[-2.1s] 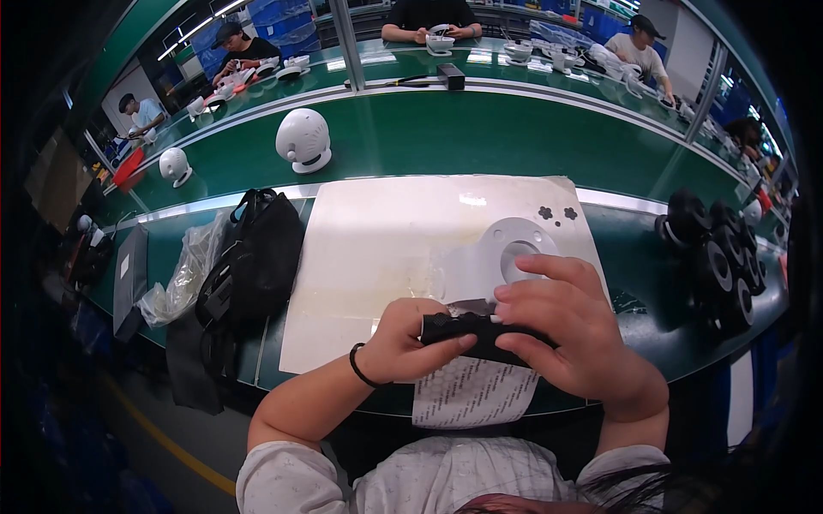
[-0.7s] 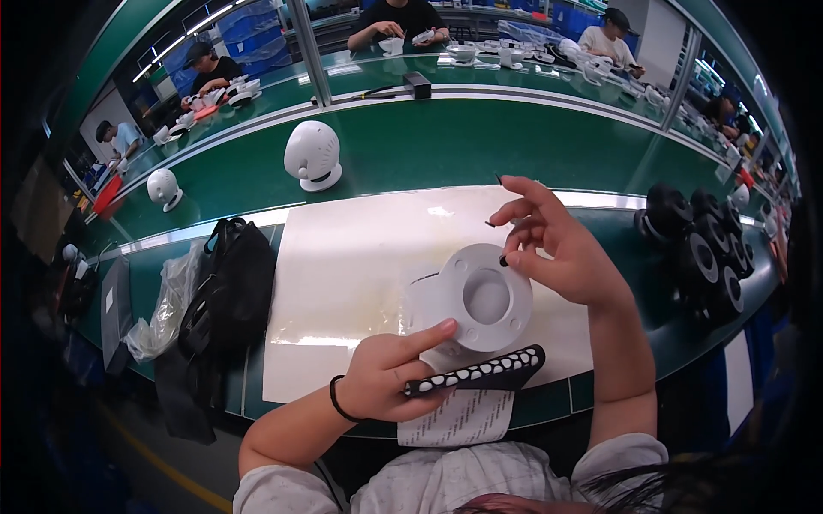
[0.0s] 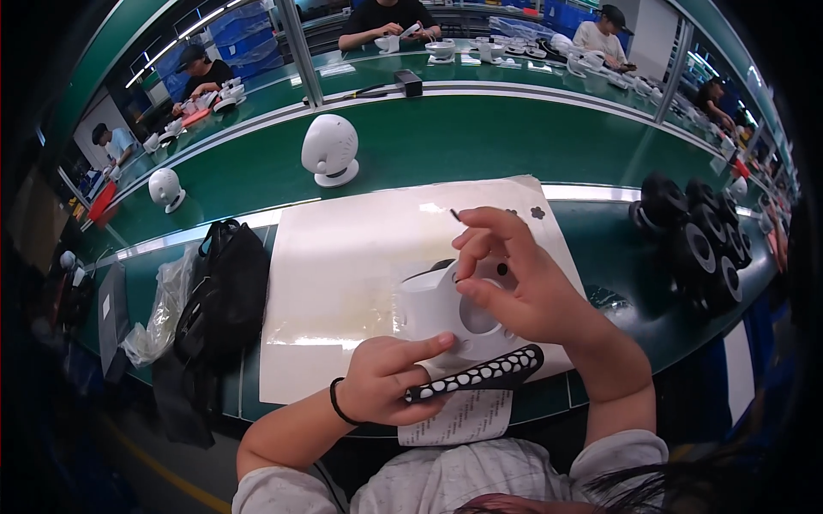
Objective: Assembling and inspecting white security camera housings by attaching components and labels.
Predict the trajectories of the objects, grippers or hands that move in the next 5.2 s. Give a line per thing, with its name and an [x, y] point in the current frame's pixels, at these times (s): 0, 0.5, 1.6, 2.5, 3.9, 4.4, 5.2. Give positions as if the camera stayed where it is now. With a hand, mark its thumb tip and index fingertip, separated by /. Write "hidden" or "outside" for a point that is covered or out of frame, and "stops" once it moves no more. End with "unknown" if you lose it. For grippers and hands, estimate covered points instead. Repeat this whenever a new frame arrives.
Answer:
black adhesive pad sheet with white backing: [473, 379] [469, 378] [460, 374] [455, 372] [480, 363] [470, 363] [466, 359]
white camera housing: [453, 306] [445, 302] [467, 297] [472, 295] [480, 289] [425, 177] [442, 137]
white camera housing: [331, 149] [331, 149] [331, 149] [331, 149] [331, 149] [331, 149] [518, 132]
left hand: [437, 389]/[417, 384] [433, 390]/[425, 379] [442, 379]/[440, 365] [448, 375]/[447, 360] [446, 367]/[426, 366] [451, 368]/[428, 362] [448, 361]/[438, 350]
right hand: [473, 288]/[466, 216] [495, 308]/[474, 293] [486, 370]/[485, 351] [485, 366]/[482, 355] [547, 295]/[549, 258] [441, 175]/[448, 174] [490, 168]/[510, 153]

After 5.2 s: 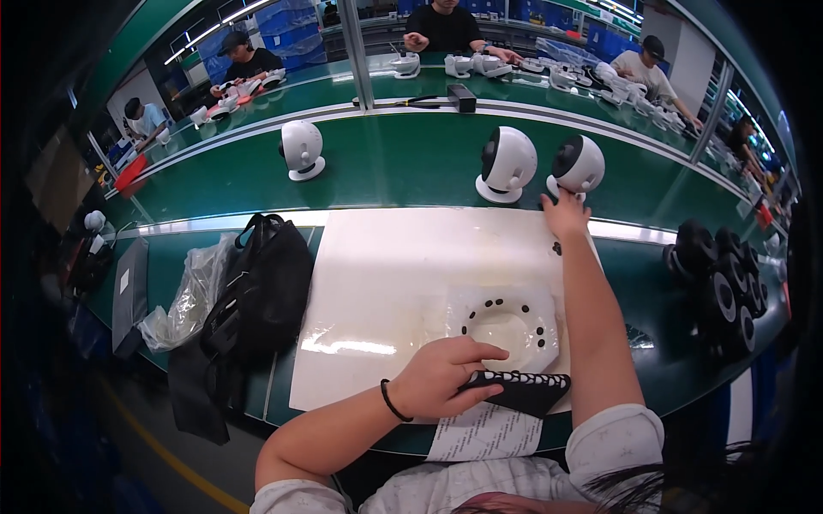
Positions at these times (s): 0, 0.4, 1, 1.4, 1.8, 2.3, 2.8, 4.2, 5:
black adhesive pad sheet with white backing: [509, 391] [511, 398] [516, 413] [496, 389] [499, 378] [499, 387] [496, 389] [481, 394] [452, 398]
white camera housing: [577, 167] [595, 180] [505, 310] [489, 306] stops
left hand: [492, 391]/[483, 379] [497, 396]/[504, 374] [490, 409]/[488, 398] [467, 387]/[453, 383] [467, 382]/[456, 373] [466, 386]/[454, 380] [466, 386]/[457, 379] [455, 397]/[451, 388] [428, 400]/[425, 391]
right hand: [542, 197]/[563, 184] [581, 197]/[590, 188] [554, 306]/[546, 291] [542, 409]/[554, 360] [553, 383]/[560, 345] [556, 388]/[577, 386] [549, 394]/[571, 392] [536, 315]/[535, 310] [468, 317]/[455, 284]

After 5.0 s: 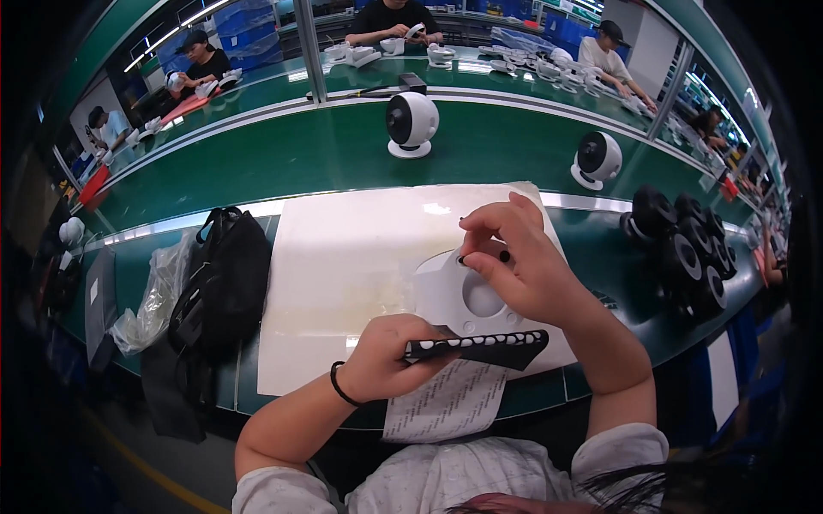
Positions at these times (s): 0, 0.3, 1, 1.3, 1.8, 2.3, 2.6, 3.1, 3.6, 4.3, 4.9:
black adhesive pad sheet with white backing: [473, 351] [468, 352] [442, 359] [411, 362] [403, 360] [389, 365] [382, 360] [421, 363] stops
white camera housing: [460, 290] [460, 290] [460, 290] [460, 290] [460, 290] [460, 290] [460, 290] [422, 287] [428, 290] [405, 279] [423, 121]
left hand: [448, 358]/[445, 347] [445, 357]/[443, 344] [434, 362]/[439, 346] [425, 364]/[430, 348] [413, 367]/[421, 347] [395, 368]/[403, 349] [386, 364]/[381, 343] [388, 369]/[393, 354] [395, 363]/[394, 351] [389, 373]/[394, 358] [395, 370]/[400, 347]
right hand: [481, 263]/[468, 230] [485, 271]/[466, 250] [462, 329]/[448, 295] [459, 364]/[420, 352] [428, 367]/[407, 359] [429, 368]/[406, 369] [415, 374]/[391, 366] [472, 319]/[468, 271] [472, 334]/[454, 315] [446, 311]/[440, 275] [450, 183]/[452, 176]

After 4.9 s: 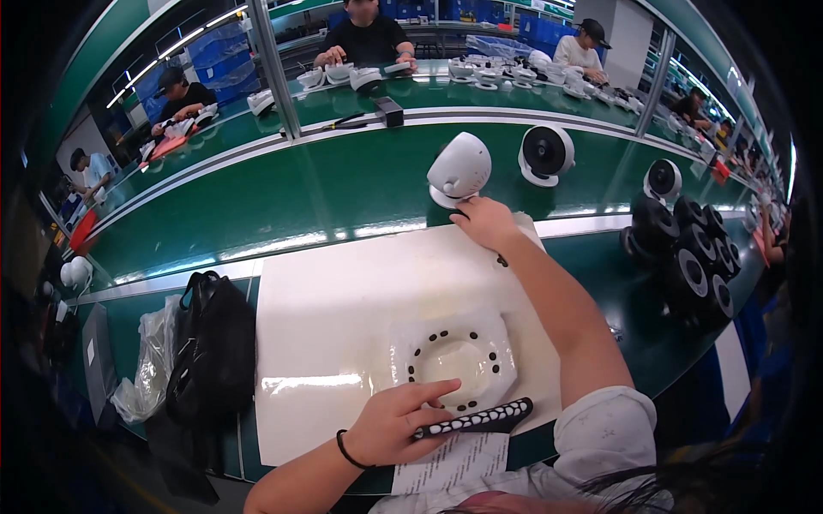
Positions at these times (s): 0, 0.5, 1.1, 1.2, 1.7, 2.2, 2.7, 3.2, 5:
black adhesive pad sheet with white backing: [473, 423] [468, 427] [481, 449] [483, 451] [454, 423] [456, 425] [444, 439] [446, 445] [472, 426]
white camera housing: [459, 168] [576, 227] stops
white camera housing: [547, 154] [564, 151] [504, 333] [481, 354] [461, 373] stops
left hand: [445, 435]/[452, 416] [436, 436]/[440, 420] [441, 461]/[461, 445] [444, 463]/[462, 449] [428, 431]/[422, 424] [425, 425]/[419, 427] [436, 432]/[420, 438] [439, 438]/[430, 440] [437, 434]/[438, 427]
right hand: [464, 215]/[464, 206] [544, 183]/[553, 172] [521, 285]/[510, 246] [494, 314]/[485, 273] [491, 455]/[474, 391] [493, 424]/[485, 394] [483, 448]/[458, 455] [483, 448]/[467, 447] [496, 332]/[482, 302]

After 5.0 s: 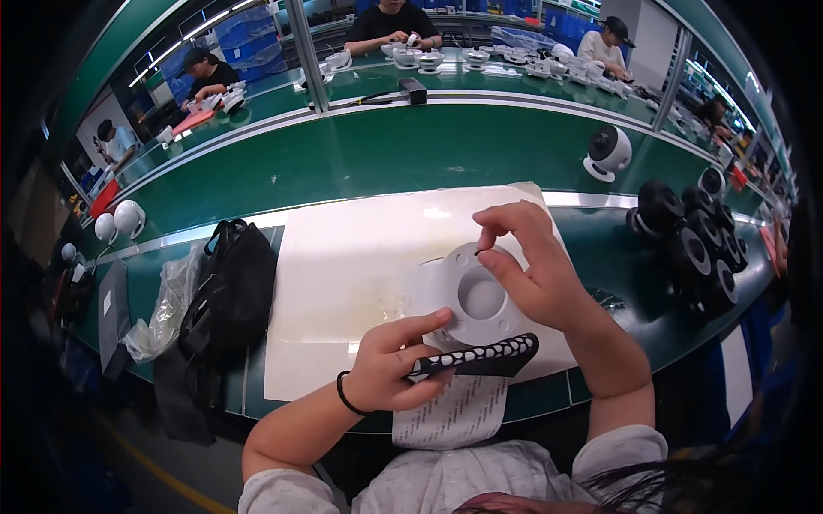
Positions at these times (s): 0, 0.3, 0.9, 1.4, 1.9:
black adhesive pad sheet with white backing: [473, 360] [470, 361] [455, 365] [439, 364] [428, 369]
white camera housing: [465, 292] [453, 294] [449, 283] [466, 286] [462, 285]
right hand: [495, 258]/[481, 225] [484, 265]/[459, 241] [479, 317]/[447, 292] [476, 376]/[430, 365] [446, 388]/[427, 381]

